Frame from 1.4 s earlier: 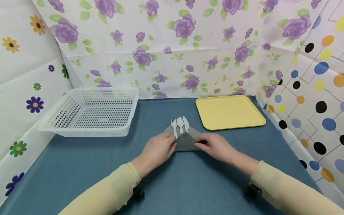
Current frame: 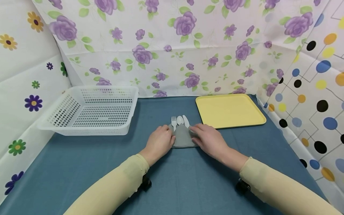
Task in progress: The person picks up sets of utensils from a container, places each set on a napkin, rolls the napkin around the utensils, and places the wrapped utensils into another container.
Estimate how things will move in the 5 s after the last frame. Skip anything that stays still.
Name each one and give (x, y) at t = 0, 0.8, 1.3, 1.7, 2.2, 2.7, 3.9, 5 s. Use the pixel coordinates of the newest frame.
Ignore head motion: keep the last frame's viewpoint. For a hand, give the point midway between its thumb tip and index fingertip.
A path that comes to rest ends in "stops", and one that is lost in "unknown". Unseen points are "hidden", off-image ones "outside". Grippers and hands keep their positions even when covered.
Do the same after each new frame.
left hand: (172, 137) (180, 144) (181, 148) unknown
right hand: (188, 134) (184, 140) (186, 138) (192, 141) (199, 150) (204, 150) (202, 140) (203, 142)

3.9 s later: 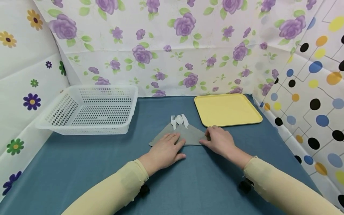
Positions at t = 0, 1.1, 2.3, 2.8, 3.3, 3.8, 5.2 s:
right hand: (201, 138) (201, 141) (200, 142) (198, 142) (194, 140) (194, 139) (186, 138)

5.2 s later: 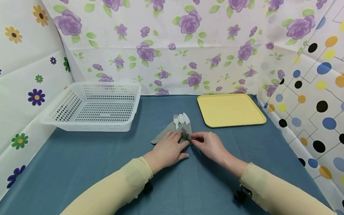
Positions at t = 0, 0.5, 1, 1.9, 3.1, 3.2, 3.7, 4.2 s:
right hand: (189, 137) (188, 139) (187, 141) (188, 143) (189, 150) (189, 151) (185, 150) (182, 150)

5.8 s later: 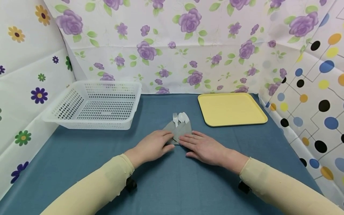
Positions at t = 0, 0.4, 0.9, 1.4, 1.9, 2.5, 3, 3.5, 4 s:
left hand: (172, 140) (162, 132) (161, 136) (160, 136) (163, 136) (164, 140) (168, 134) (171, 135) (176, 132)

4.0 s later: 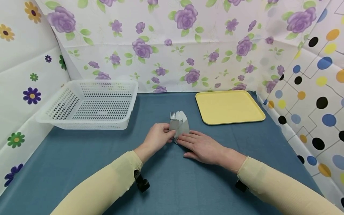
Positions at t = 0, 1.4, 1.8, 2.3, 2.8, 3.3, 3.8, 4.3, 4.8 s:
left hand: (174, 131) (176, 132) (178, 137) (179, 141) (178, 140) (177, 138) (175, 140) (180, 147) (182, 149)
right hand: (179, 148) (183, 146) (185, 147) (188, 133) (184, 136) (185, 136) (185, 137) (186, 137) (194, 138)

